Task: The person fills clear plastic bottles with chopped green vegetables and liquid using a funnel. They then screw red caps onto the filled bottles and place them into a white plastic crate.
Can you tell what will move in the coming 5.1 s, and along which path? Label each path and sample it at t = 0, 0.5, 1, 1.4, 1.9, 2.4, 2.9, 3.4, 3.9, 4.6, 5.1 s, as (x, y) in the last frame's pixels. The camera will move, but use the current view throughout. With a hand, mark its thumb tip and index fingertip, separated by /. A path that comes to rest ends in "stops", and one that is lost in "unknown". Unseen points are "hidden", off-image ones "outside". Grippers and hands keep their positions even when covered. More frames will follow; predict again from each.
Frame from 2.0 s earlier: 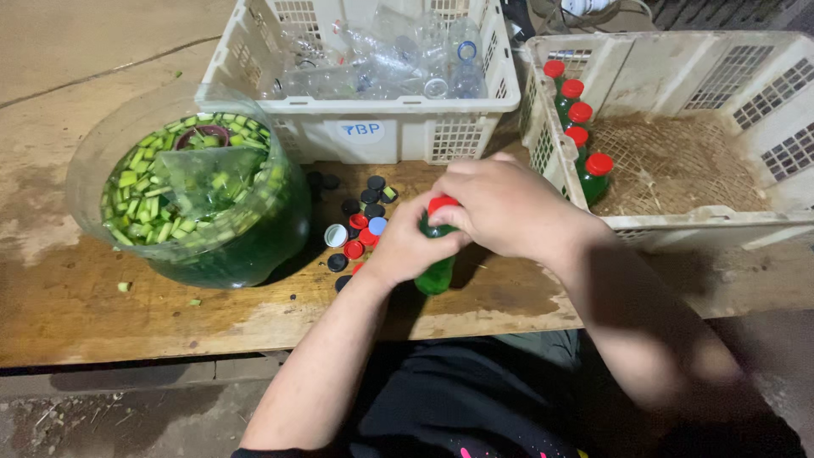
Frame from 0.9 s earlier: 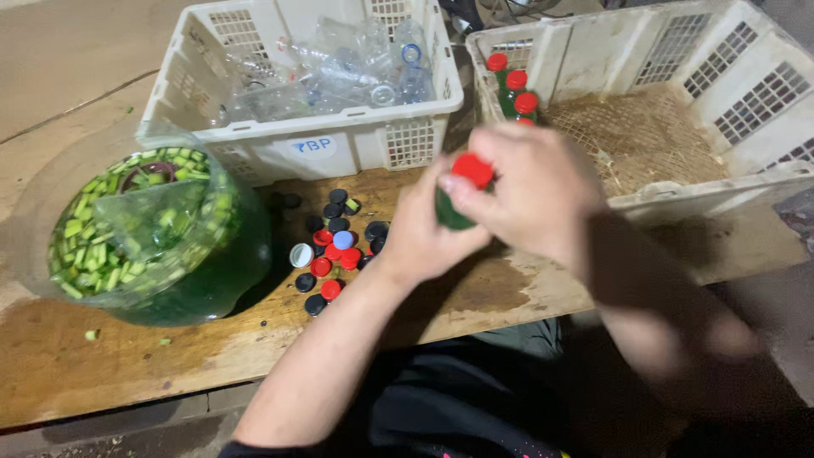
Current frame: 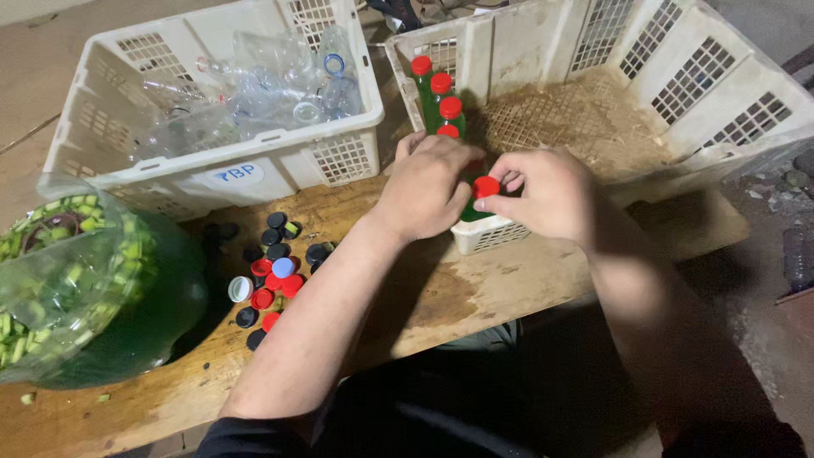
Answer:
left hand: (462, 186)/(478, 155) (456, 187)/(476, 158) (364, 52)/(352, 1) (198, 7)/outside (178, 78)/(193, 63) (191, 91)/(190, 64) (212, 88)/(207, 67) (242, 93)/(225, 89) (232, 91)/(232, 66) (205, 91)/(204, 78) (239, 56)/(221, 16)
right hand: (483, 207)/(492, 187) (483, 199)/(488, 185) (412, 69)/(418, 52) (271, 16)/(283, 3) (255, 30)/(259, 8) (251, 38)/(256, 16) (256, 41)/(257, 19) (279, 27)/(292, 14) (284, 38)/(304, 25) (280, 43)/(300, 30) (278, 29)/outside

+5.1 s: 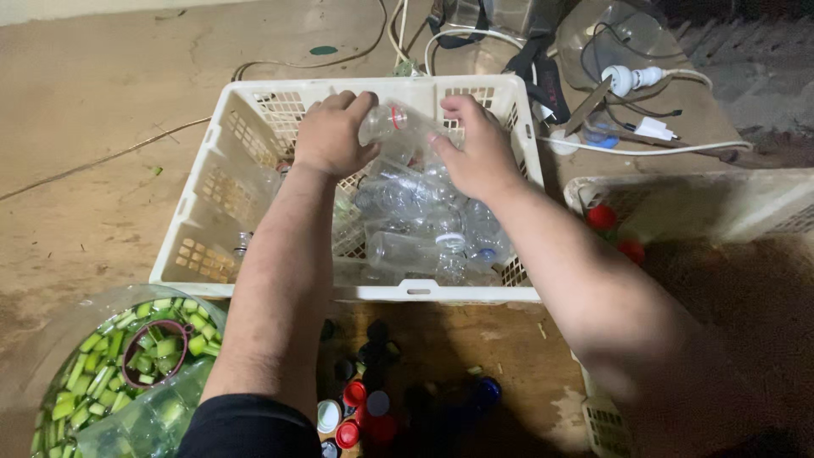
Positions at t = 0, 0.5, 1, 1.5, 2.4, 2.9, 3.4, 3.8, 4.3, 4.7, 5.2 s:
clear plastic bottle with red neck ring: (378, 126) (364, 98) (348, 95) outside outside outside outside (17, 438) outside outside outside
purple plastic funnel: (156, 352) (156, 352) (156, 352) (156, 352) (126, 363) (61, 367) outside outside outside outside outside
clear plastic scoop cup: (146, 415) (146, 415) (146, 415) (146, 415) (146, 415) (146, 415) (146, 415) (146, 415) (154, 450) (206, 405) (185, 425)
left hand: (374, 147)/(369, 105) (374, 116)/(354, 71) (374, 90)/(342, 8) (99, 307)/outside (24, 420)/outside (14, 417)/outside (55, 425)/outside (70, 427)/outside (20, 425)/outside (19, 427)/outside (10, 426)/outside
right hand: (433, 139)/(447, 105) (420, 154)/(432, 110) (395, 168)/(404, 104) (223, 310)/(204, 261) (160, 390)/(79, 349) (72, 422)/(36, 337) outside outside outside/(117, 433) (222, 417)/(193, 377) (208, 438)/(149, 397)

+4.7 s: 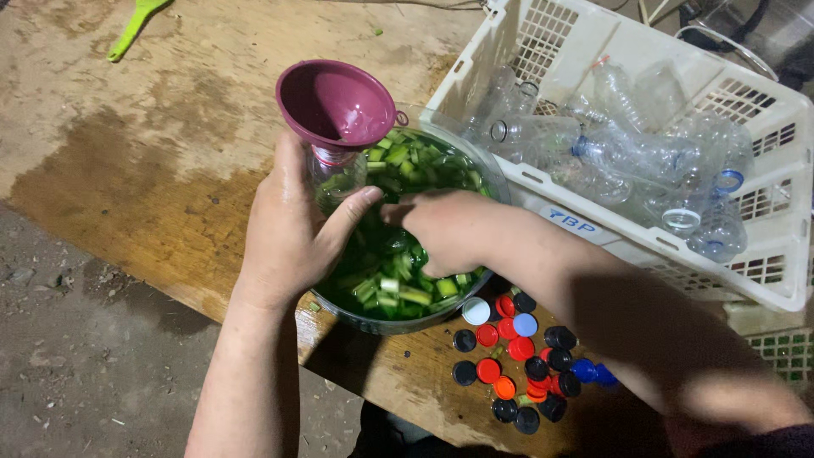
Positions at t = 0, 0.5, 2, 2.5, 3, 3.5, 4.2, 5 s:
clear plastic bottle with red neck ring: (337, 183) (331, 180) (338, 202) (336, 202) (335, 200) (334, 200) (332, 195) (333, 190)
purple plastic funnel: (336, 107) (327, 105) (325, 129) (329, 129) (330, 126) (329, 126) (314, 121) (314, 116)
clear plastic scoop cup: (407, 258) (399, 265) (398, 60) (408, 56) (394, 58) (395, 58) (420, 176) (419, 239)
left hand: (374, 193)/(322, 129) (372, 188)/(318, 119) (371, 208)/(332, 128) (367, 208)/(330, 132) (368, 206)/(329, 126) (366, 208)/(327, 122) (370, 205)/(313, 115) (369, 198)/(320, 116)
right hand: (437, 274)/(412, 230) (433, 284)/(390, 227) (413, 125)/outside (424, 121)/outside (414, 119)/outside (415, 122)/outside (400, 221)/(431, 130) (432, 278)/(403, 200)

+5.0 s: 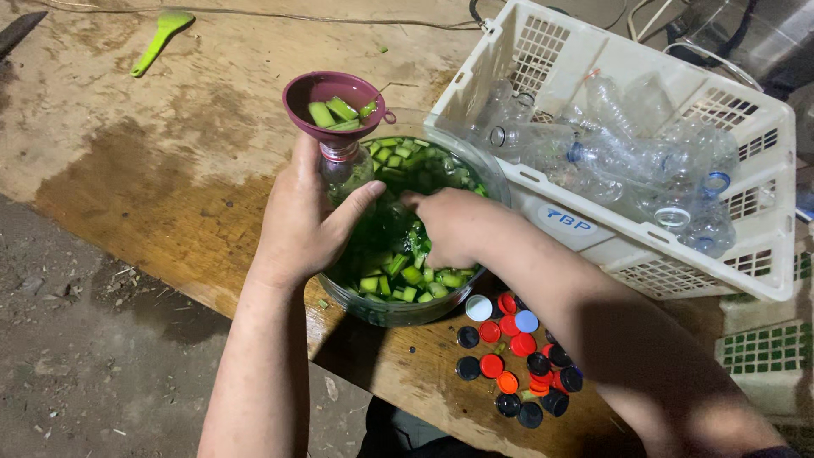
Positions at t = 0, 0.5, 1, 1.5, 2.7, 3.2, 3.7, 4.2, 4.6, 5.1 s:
clear plastic bottle with red neck ring: (346, 178) (336, 175) (343, 184) (352, 200) (352, 195) (355, 198) (358, 200) (355, 201) (355, 199) (349, 196)
purple plastic funnel: (334, 108) (320, 104) (337, 114) (347, 130) (343, 120) (348, 123) (346, 126) (341, 125) (340, 125) (330, 121)
clear plastic scoop cup: (422, 233) (417, 188) (458, 92) (418, 68) (429, 166) (420, 187) (422, 211) (416, 220) (417, 220) (421, 186)
left hand: (377, 186)/(336, 113) (372, 177)/(327, 113) (378, 194)/(342, 125) (383, 209)/(357, 136) (380, 199)/(349, 132) (385, 203)/(351, 131) (386, 205)/(351, 135) (385, 204)/(351, 137) (384, 203)/(348, 133) (380, 194)/(343, 133)
right hand: (434, 267)/(407, 197) (413, 230)/(423, 138) (437, 141)/(480, 48) (403, 119)/(426, 2) (423, 206)/(440, 133) (415, 225)/(429, 132) (424, 253)/(434, 211) (432, 265)/(421, 233) (432, 267)/(443, 231) (408, 222)/(430, 142)

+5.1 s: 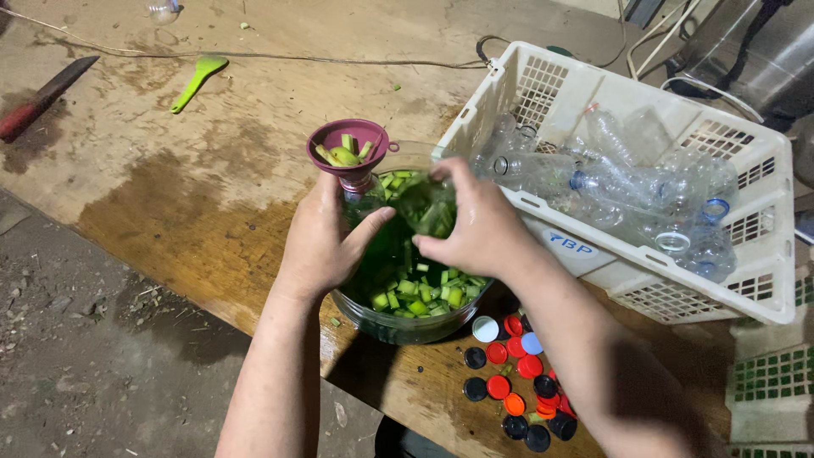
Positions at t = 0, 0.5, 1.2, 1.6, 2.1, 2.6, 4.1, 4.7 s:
purple plastic funnel: (347, 149) (364, 157) (366, 160) (365, 161) (364, 158) (366, 158) (352, 147) (365, 160)
clear plastic scoop cup: (427, 206) (448, 113) (421, 106) (428, 102) (438, 166) (425, 211) (435, 182) (438, 100)
left hand: (390, 213)/(358, 159) (397, 227)/(372, 168) (397, 229)/(373, 165) (396, 230)/(371, 166) (396, 227)/(371, 165) (398, 227)/(373, 166) (391, 211)/(358, 155) (396, 228)/(375, 163)
right hand: (415, 238)/(435, 167) (439, 150)/(455, 55) (429, 144)/(422, 53) (427, 142)/(433, 43) (426, 200)/(443, 124) (418, 250)/(423, 184) (425, 219)/(438, 152) (428, 146)/(445, 48)

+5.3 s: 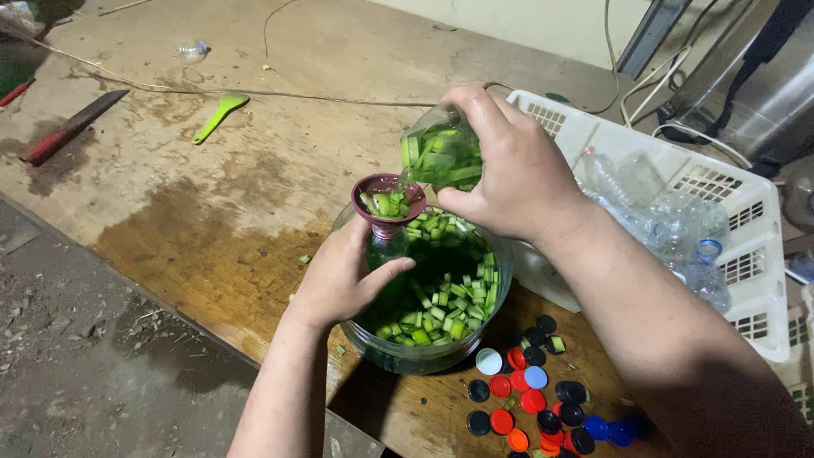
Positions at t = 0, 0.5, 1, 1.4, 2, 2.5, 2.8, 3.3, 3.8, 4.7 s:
clear plastic bottle with red neck ring: (387, 253) (387, 253) (386, 250) (385, 248) (383, 253) (383, 252) (385, 251) (384, 248) (384, 247) (385, 227)
purple plastic funnel: (388, 202) (390, 201) (385, 194) (384, 194) (383, 196) (384, 177) (385, 170) (401, 158) (438, 209) (454, 226)
clear plastic scoop cup: (443, 150) (444, 151) (451, 198) (431, 238) (431, 265) stops
left hand: (410, 265)/(396, 201) (412, 264)/(396, 204) (410, 259)/(392, 200) (409, 256)/(390, 199) (408, 261)/(388, 201) (410, 261)/(389, 195) (411, 260)/(390, 203) (409, 260)/(386, 213) (410, 260)/(387, 212) (415, 237)/(394, 186)
right hand: (437, 188)/(448, 103) (440, 188)/(449, 101) (441, 229)/(456, 161) (431, 282)/(433, 211) (394, 236)/(404, 150) (392, 215)/(407, 191) (392, 213)/(409, 185) (405, 200)/(423, 175) (432, 226)/(445, 203) (471, 206)/(480, 178)

